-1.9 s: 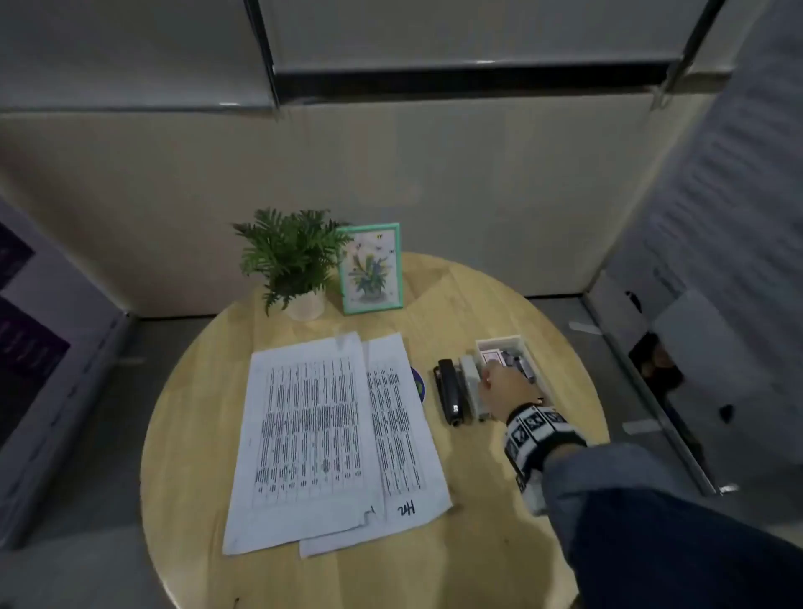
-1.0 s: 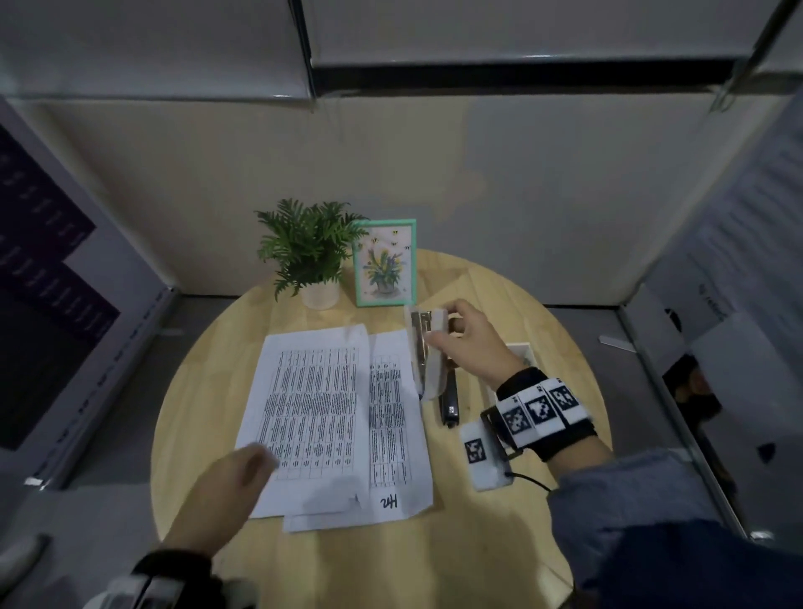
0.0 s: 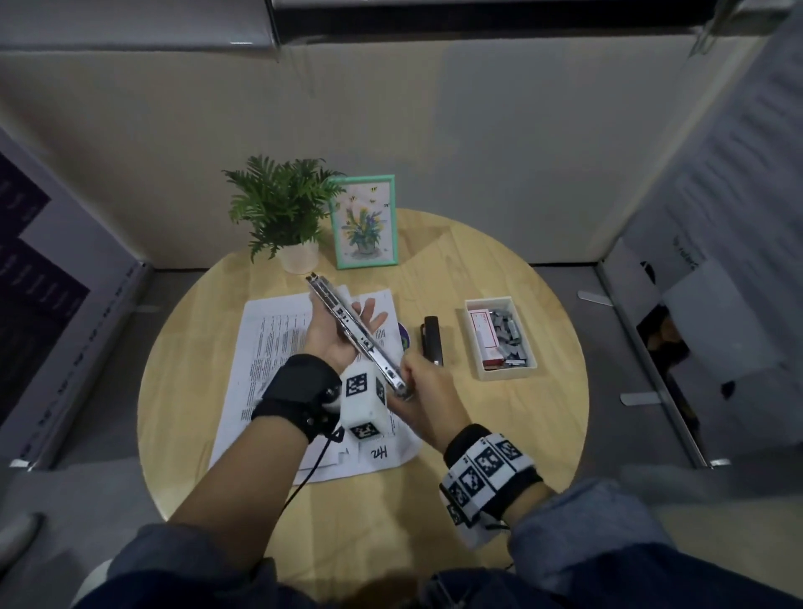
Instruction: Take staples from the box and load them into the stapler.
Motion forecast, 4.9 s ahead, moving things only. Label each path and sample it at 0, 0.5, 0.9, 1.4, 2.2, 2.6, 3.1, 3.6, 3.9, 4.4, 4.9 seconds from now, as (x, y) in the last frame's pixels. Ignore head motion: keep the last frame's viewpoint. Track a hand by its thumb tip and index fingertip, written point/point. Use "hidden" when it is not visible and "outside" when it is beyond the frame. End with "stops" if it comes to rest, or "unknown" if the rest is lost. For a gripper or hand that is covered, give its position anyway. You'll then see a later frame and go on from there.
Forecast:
light grey stapler: (358, 334) (371, 339) (379, 344) (396, 353) (384, 360) (376, 363) (386, 370) (393, 378) (393, 379) (393, 380) (395, 386)
strip of staples: hidden hidden hidden (445, 311) (411, 333) (404, 338) (390, 336) (391, 332) (392, 332) (390, 334) hidden
left hand: (316, 282)/(353, 294) (346, 283)/(370, 304) (360, 294)/(379, 312) (381, 301)/(408, 326) (412, 332)/(403, 334) (405, 338)/(395, 338) (365, 316)/(401, 333) (373, 322)/(413, 339) (375, 322)/(413, 337) (375, 324)/(416, 342) (374, 329)/(412, 344)
right hand: (385, 390)/(409, 385) (514, 328)/(517, 331) (507, 329)/(509, 332) (449, 308)/(438, 303) (414, 338)/(407, 325) (403, 351)/(404, 328) (392, 342)/(387, 324) (392, 342)/(386, 324) (394, 340)/(386, 324) (395, 345)/(387, 326) (395, 334)/(392, 312)

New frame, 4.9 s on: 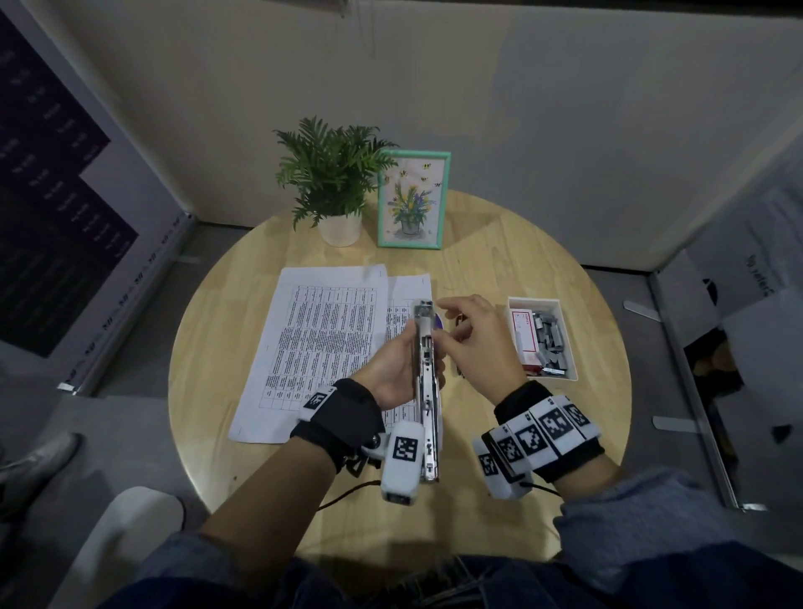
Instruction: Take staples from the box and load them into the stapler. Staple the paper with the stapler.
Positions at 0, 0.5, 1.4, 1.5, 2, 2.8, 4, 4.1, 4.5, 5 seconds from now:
light grey stapler: (427, 380) (397, 336) (479, 348) (473, 354) (424, 376) (502, 368) (488, 380) stops
printed sheets marked HR: (404, 358) (404, 358) (404, 358) (404, 358) (389, 354) (429, 297) (425, 256) (426, 255) (439, 267) (447, 277)
printed sheets with torn corner: (320, 347) (320, 347) (320, 347) (320, 347) (304, 334) (283, 345) stops
left hand: (413, 317)/(450, 339) (357, 296)/(382, 292) (385, 345)/(397, 344) (365, 348)/(375, 337) (354, 377)/(351, 337) (378, 305)/(358, 300) (353, 260)/(355, 246) (357, 258)/(359, 243) (368, 262)/(371, 247) (381, 261)/(382, 253)
right hand: (435, 327)/(434, 303) (420, 381)/(428, 365) (500, 293)/(476, 305) (493, 297)/(473, 313) (414, 329)/(427, 348) (501, 317)/(483, 336) (489, 312)/(462, 344) (487, 312)/(467, 339) (485, 314)/(470, 354) (498, 325)/(481, 359)

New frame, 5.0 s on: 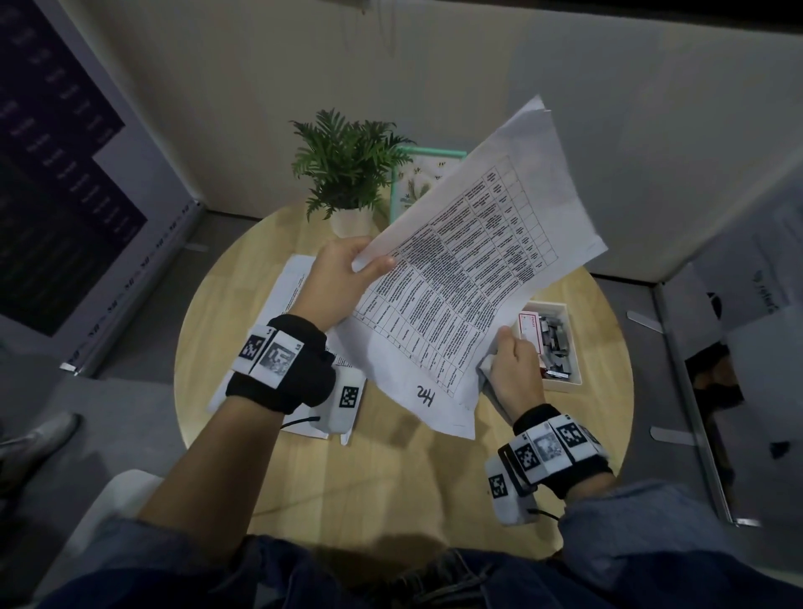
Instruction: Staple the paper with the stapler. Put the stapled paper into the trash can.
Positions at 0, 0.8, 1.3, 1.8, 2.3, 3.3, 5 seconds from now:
light grey stapler: (491, 379) (507, 370) (497, 342) stops
printed sheets marked HR: (462, 272) (361, 235) (364, 228) (391, 220) (388, 225) (430, 228) hidden
left hand: (394, 254)/(396, 246) (307, 269)/(313, 261) (310, 273)/(316, 263) (336, 268)/(342, 254) (349, 275)/(357, 261) (429, 294)/(394, 249) unknown
right hand: (506, 324)/(488, 357) (490, 334)/(502, 340) (495, 295)/(498, 306) (486, 274)/(497, 280) (462, 283)/(456, 284) (452, 287)/(464, 266) unknown

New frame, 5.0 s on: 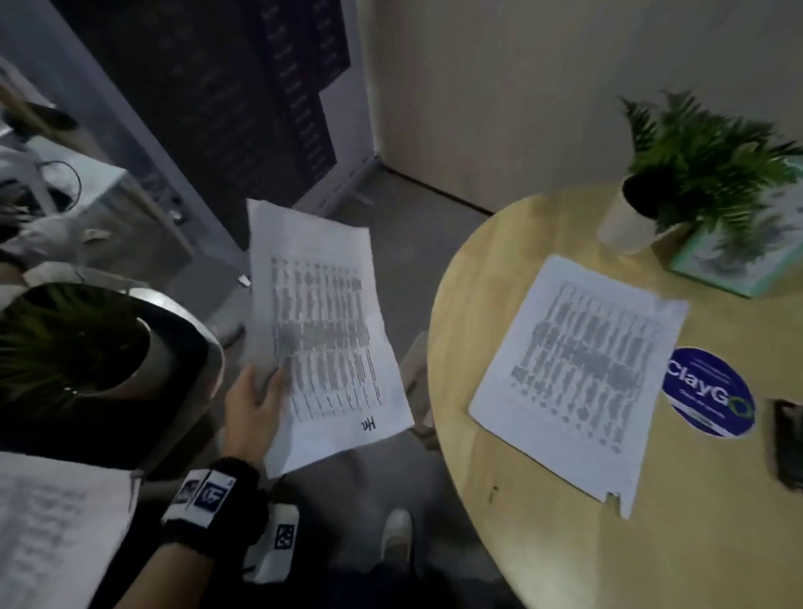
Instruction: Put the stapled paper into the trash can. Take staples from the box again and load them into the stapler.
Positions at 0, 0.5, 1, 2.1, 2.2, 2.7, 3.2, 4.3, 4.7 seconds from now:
black stapler: (789, 443) (789, 443) (789, 443) (789, 443) (789, 443) hidden hidden outside outside

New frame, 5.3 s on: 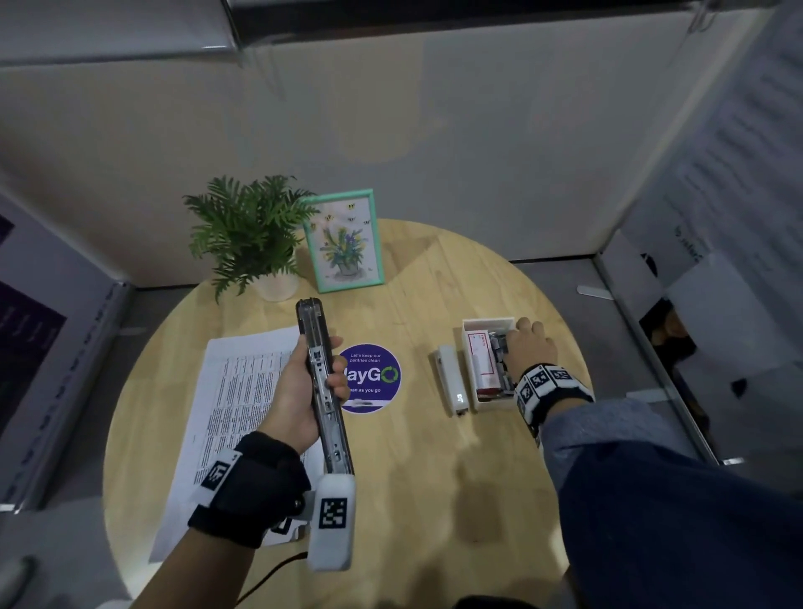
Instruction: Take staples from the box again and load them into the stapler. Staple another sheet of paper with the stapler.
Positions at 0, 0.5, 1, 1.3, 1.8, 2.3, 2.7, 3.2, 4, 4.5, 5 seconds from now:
black stapler: (324, 385) (327, 395) (336, 398) (346, 403) (336, 422) (342, 429) (353, 429) (341, 405) (402, 422) (351, 441) (360, 434)
printed sheets with torn corner: (236, 421) (236, 421) (236, 421) (236, 421) (236, 421) (236, 421) (236, 421) (236, 421) (236, 421) (261, 431) (207, 414)
strip of staples: hidden hidden hidden (375, 333) (335, 361) (341, 352) hidden hidden hidden hidden hidden
left hand: (315, 330)/(341, 343) (318, 338)/(346, 352) (325, 338)/(358, 353) (325, 338)/(366, 357) (325, 351)/(360, 382) (333, 360)/(364, 397) (320, 372)/(367, 378) (317, 387)/(330, 368) (237, 405)/(248, 397) (212, 435)/(185, 428) (155, 403)/(167, 389)
right hand: (512, 344)/(512, 335) (510, 347)/(506, 346) (504, 327)/(508, 314) (377, 329)/(376, 323) (339, 351)/(332, 342) (346, 350)/(354, 338) (342, 360)/(357, 362) (376, 367)/(365, 405) (412, 359)/(391, 381) (344, 383)/(348, 401) (354, 370)/(348, 403)

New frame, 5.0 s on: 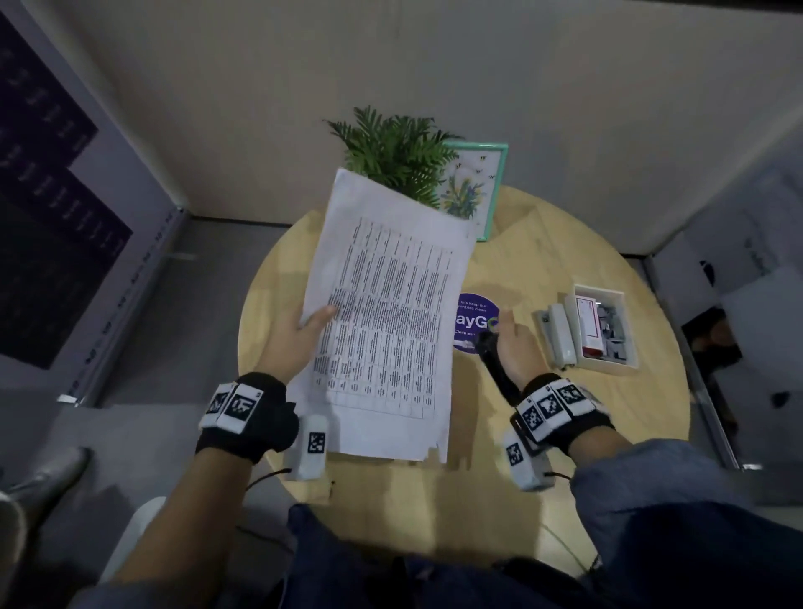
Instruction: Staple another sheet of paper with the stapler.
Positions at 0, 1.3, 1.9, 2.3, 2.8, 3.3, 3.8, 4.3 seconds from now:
black stapler: (497, 364) (489, 328) (457, 330) (482, 316) (528, 327) (526, 328) (529, 329) (513, 346)
printed sheets with torn corner: (385, 319) (450, 350) (486, 342) (474, 313) (422, 288) (439, 294) (444, 292) (432, 300)
left hand: (340, 301)/(335, 294) (418, 288)/(429, 256) (452, 312)/(441, 320) (421, 279)/(431, 275) (353, 256)/(363, 253) (375, 260)/(387, 254) (379, 258)/(391, 249) (369, 268)/(381, 264)
right hand: (504, 305)/(482, 337) (515, 265)/(483, 306) (454, 284)/(463, 309) (510, 280)/(498, 318) (550, 296)/(552, 334) (538, 291)/(536, 330) (548, 292)/(533, 326) (529, 303)/(515, 342)

